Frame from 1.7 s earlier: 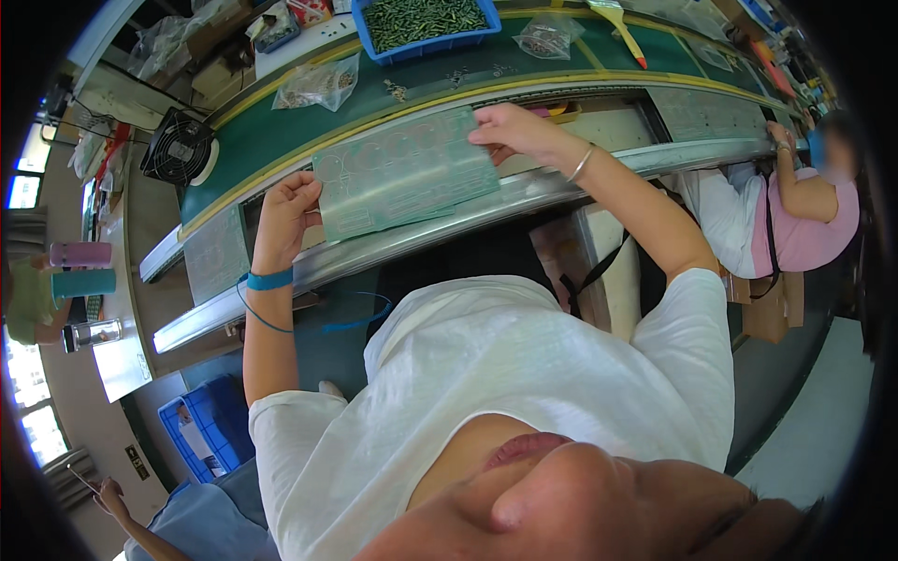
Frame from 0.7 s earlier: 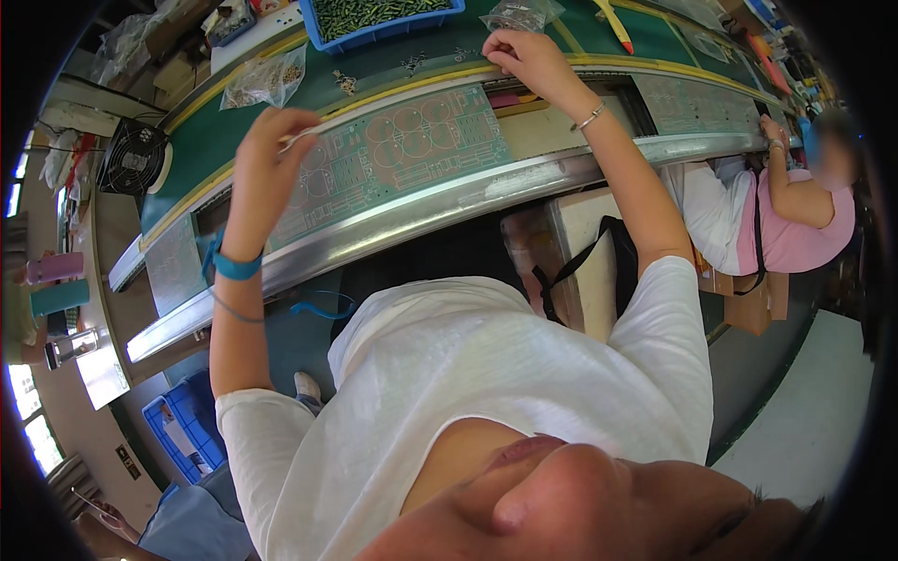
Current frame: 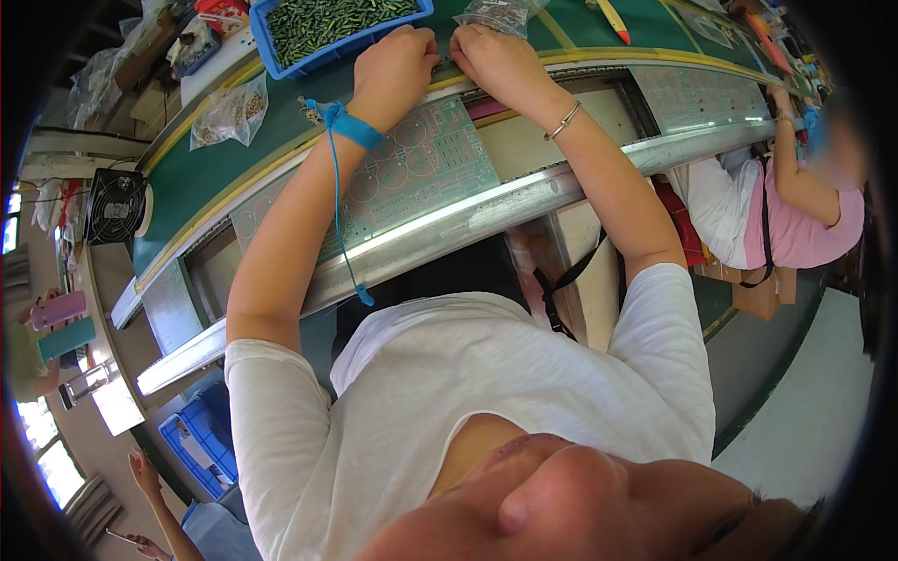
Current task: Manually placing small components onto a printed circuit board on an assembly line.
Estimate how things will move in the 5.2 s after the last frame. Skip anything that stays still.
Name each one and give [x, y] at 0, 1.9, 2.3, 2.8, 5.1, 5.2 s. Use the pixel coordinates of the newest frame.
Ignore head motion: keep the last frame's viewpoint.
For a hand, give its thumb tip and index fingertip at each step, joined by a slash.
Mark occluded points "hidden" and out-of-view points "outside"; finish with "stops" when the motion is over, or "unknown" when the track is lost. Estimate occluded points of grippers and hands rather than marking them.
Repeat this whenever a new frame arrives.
left hand: [432, 57]/[428, 54] [331, 115]/[338, 104] [285, 160]/[292, 159] [333, 181]/[339, 167] [306, 164]/[315, 158] [308, 160]/[317, 158]
right hand: [455, 54]/[463, 48] [488, 150]/[481, 141] [490, 143]/[481, 134] [501, 141]/[491, 136] [489, 143]/[481, 138] [484, 145]/[477, 137]

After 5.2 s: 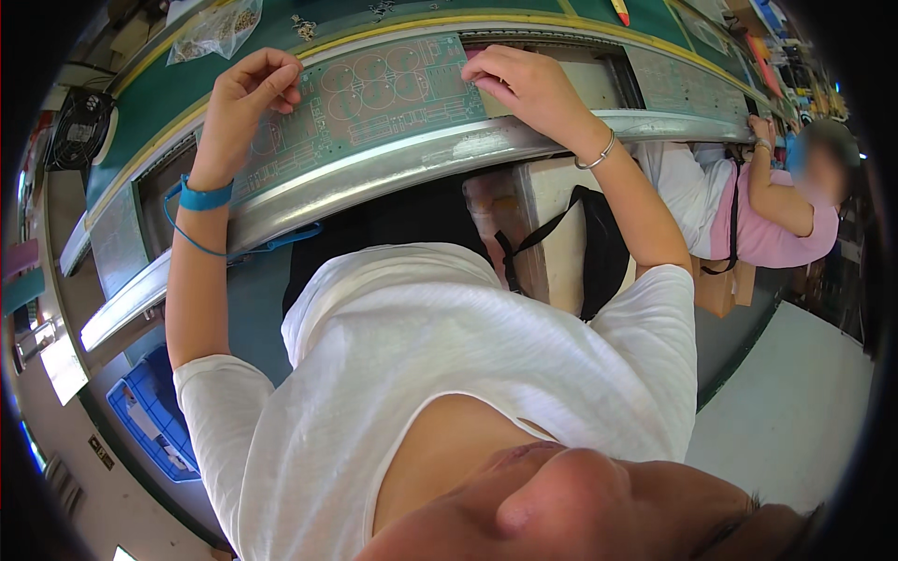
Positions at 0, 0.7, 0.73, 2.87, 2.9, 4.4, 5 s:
left hand: [292, 73]/[301, 74] [291, 82]/[302, 80] [292, 83]/[302, 81] [319, 114]/[324, 105] [315, 104]/[321, 94] [286, 34]/[285, 29] [276, 27]/[282, 18]
right hand: [476, 83]/[470, 75] [479, 89]/[472, 81] [481, 89]/[474, 82] [325, 18]/[333, 14] [325, 18]/[333, 13] [433, 20]/[432, 16] [472, 75]/[470, 64]

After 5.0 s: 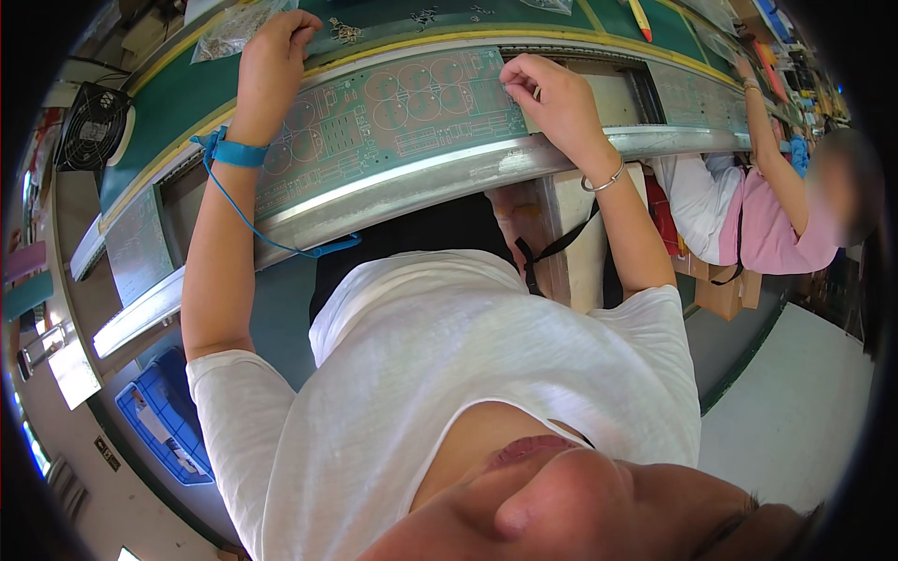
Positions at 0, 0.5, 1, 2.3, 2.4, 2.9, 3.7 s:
left hand: [309, 31]/[315, 21] [303, 37]/[308, 25] [294, 35]/[297, 31] [332, 124]/[326, 126] [331, 125]/[326, 129] [334, 124]/[329, 129] [423, 31]/[422, 24]
right hand: [508, 89]/[507, 78] [507, 90]/[505, 86] [512, 98]/[504, 87] [442, 5]/[441, 6] [440, 7]/[437, 11] [437, 8]/[432, 12] [445, 7]/[441, 4]

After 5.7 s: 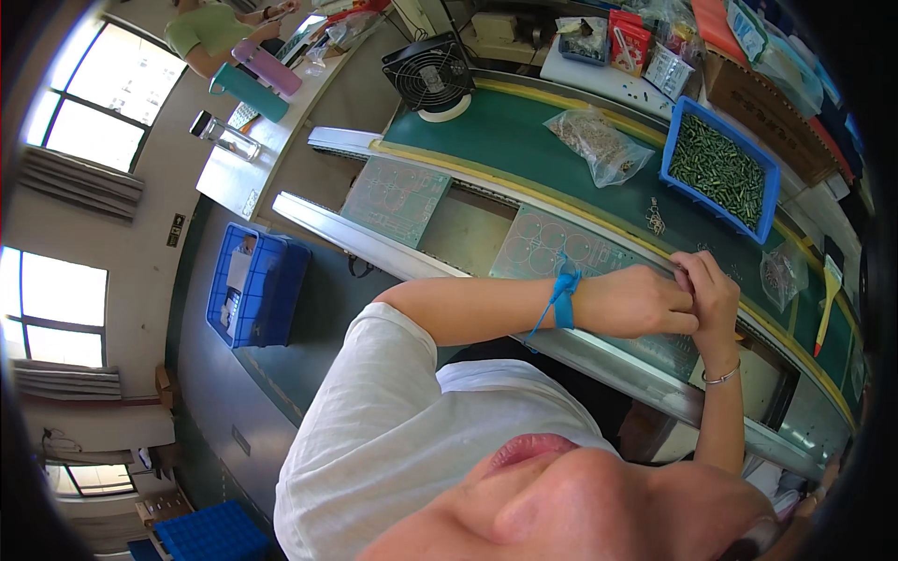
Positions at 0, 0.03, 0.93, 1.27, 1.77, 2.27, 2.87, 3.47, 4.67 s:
left hand: [664, 327]/[682, 323] [664, 328]/[682, 323] [658, 341]/[674, 337] [658, 339]/[676, 337] [659, 333]/[683, 335] [660, 337]/[681, 336] [658, 341]/[678, 339] [657, 287]/[677, 285] [667, 249]/[678, 250]
right hand: [679, 277]/[678, 262] [680, 275]/[679, 261] [685, 268]/[684, 248] [687, 268]/[688, 251] [687, 269]/[687, 255] [685, 266]/[684, 254] [685, 266]/[685, 259] [721, 252]/[721, 243] [704, 339]/[706, 334]

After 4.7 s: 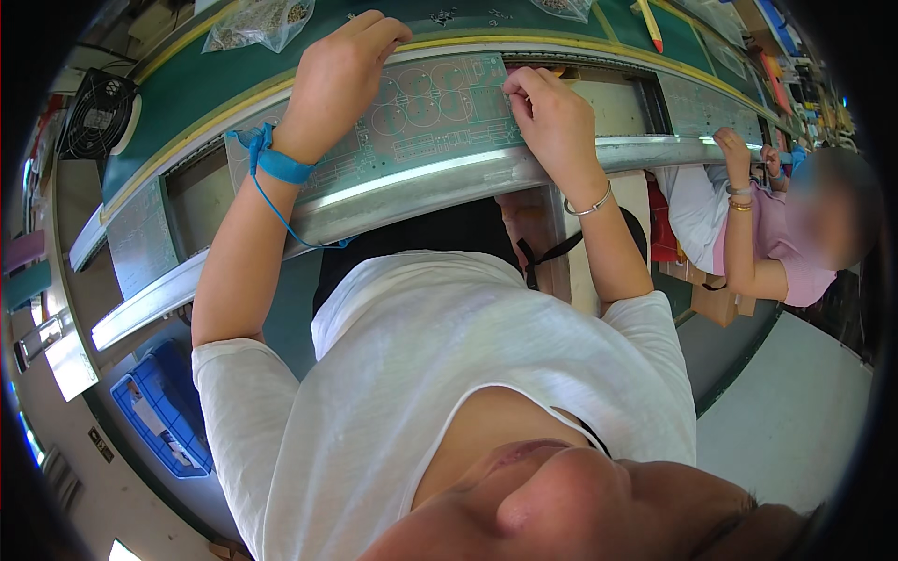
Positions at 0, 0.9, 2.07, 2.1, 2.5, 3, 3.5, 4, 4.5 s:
left hand: [390, 43]/[404, 33] [355, 29]/[361, 19] [352, 119]/[346, 117] [352, 120]/[346, 118] [350, 118]/[346, 120] [350, 118]/[346, 120] [350, 120]/[352, 112] outside outside
right hand: [513, 96]/[511, 90] [523, 115]/[512, 96] [508, 91]/[513, 84] [508, 91]/[513, 85] [509, 92]/[514, 87] [522, 78]/[521, 74] [494, 4]/outside outside outside

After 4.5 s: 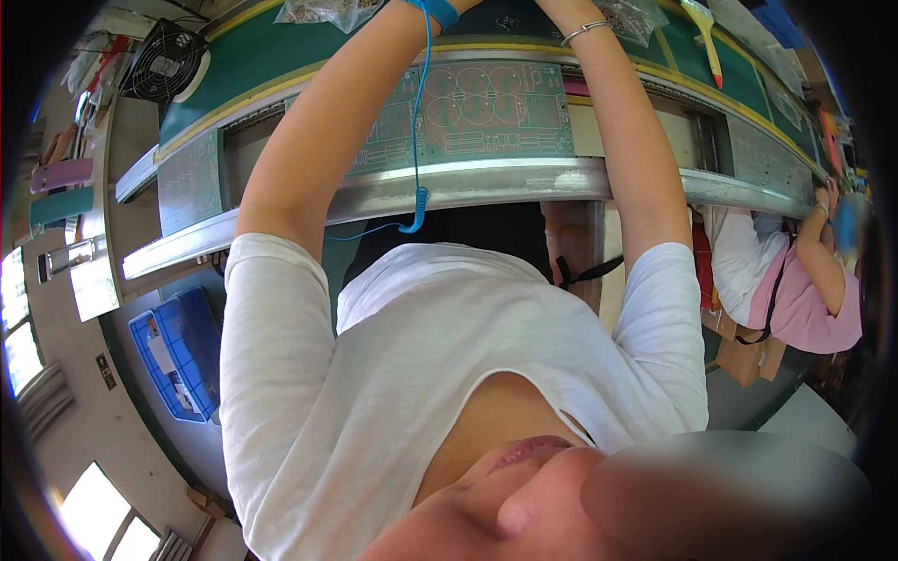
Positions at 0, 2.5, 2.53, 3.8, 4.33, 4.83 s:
left hand: outside [399, 93]/[404, 85] [399, 93]/[404, 85] [414, 115]/[410, 109] [417, 120]/[417, 112] [320, 137]/[316, 113]
right hand: outside [570, 111]/[574, 107] [570, 111]/[574, 107] [583, 26]/[586, 25] [580, 25]/[584, 27] [593, 23]/[595, 22]

